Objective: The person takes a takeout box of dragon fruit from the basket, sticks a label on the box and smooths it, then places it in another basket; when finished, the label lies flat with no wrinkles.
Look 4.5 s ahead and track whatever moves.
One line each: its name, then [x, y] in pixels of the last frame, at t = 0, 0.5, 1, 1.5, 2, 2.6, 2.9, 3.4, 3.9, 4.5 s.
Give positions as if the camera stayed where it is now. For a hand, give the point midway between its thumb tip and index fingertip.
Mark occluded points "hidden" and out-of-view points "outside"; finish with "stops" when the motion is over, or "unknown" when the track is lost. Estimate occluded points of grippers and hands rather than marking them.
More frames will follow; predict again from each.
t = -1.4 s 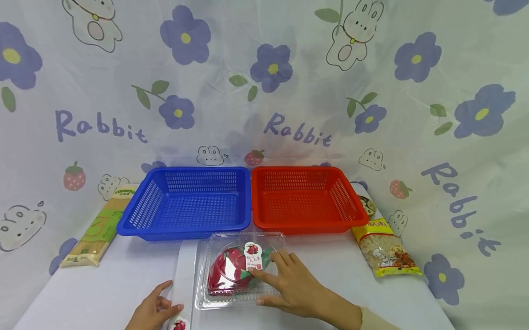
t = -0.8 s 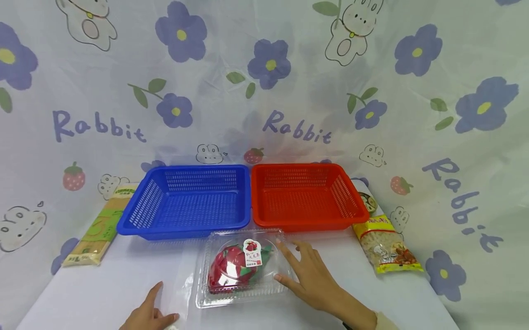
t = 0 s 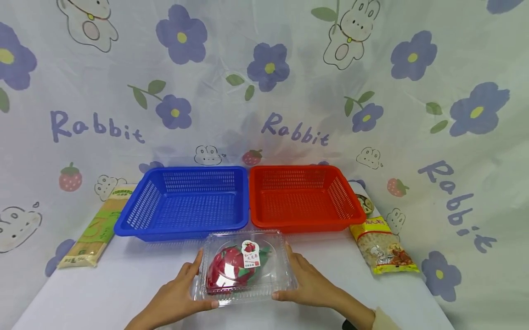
left hand: [203, 277] [206, 278] [206, 277] [207, 277] [207, 278] [207, 275] [206, 274] [208, 273] [208, 269] [209, 264]

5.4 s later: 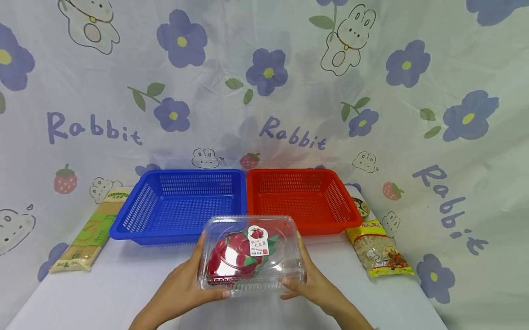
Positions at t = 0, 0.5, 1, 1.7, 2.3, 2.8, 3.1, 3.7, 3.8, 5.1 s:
clear takeout box of dragon fruit: [251, 255] [254, 252] [257, 246] [266, 236] [271, 229] [275, 224] [278, 219] [280, 216] [280, 216] [284, 208]
left hand: [212, 257] [215, 256] [218, 251] [226, 242] [232, 243] [235, 241] [236, 240] [240, 236] [241, 235] [245, 219]
right hand: [286, 254] [290, 247] [292, 240] [302, 228] [307, 221] [311, 217] [313, 213] [314, 210] [314, 210] [316, 202]

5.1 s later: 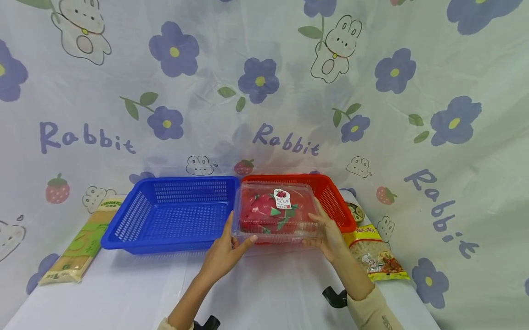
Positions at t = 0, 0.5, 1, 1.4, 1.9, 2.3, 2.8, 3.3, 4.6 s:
clear takeout box of dragon fruit: [276, 214] [278, 209] [280, 207] [280, 205] [282, 203] stops
left hand: [238, 225] [240, 219] [244, 217] [244, 215] [245, 217] [249, 223] stops
right hand: [309, 207] [308, 202] [310, 200] [308, 198] stops

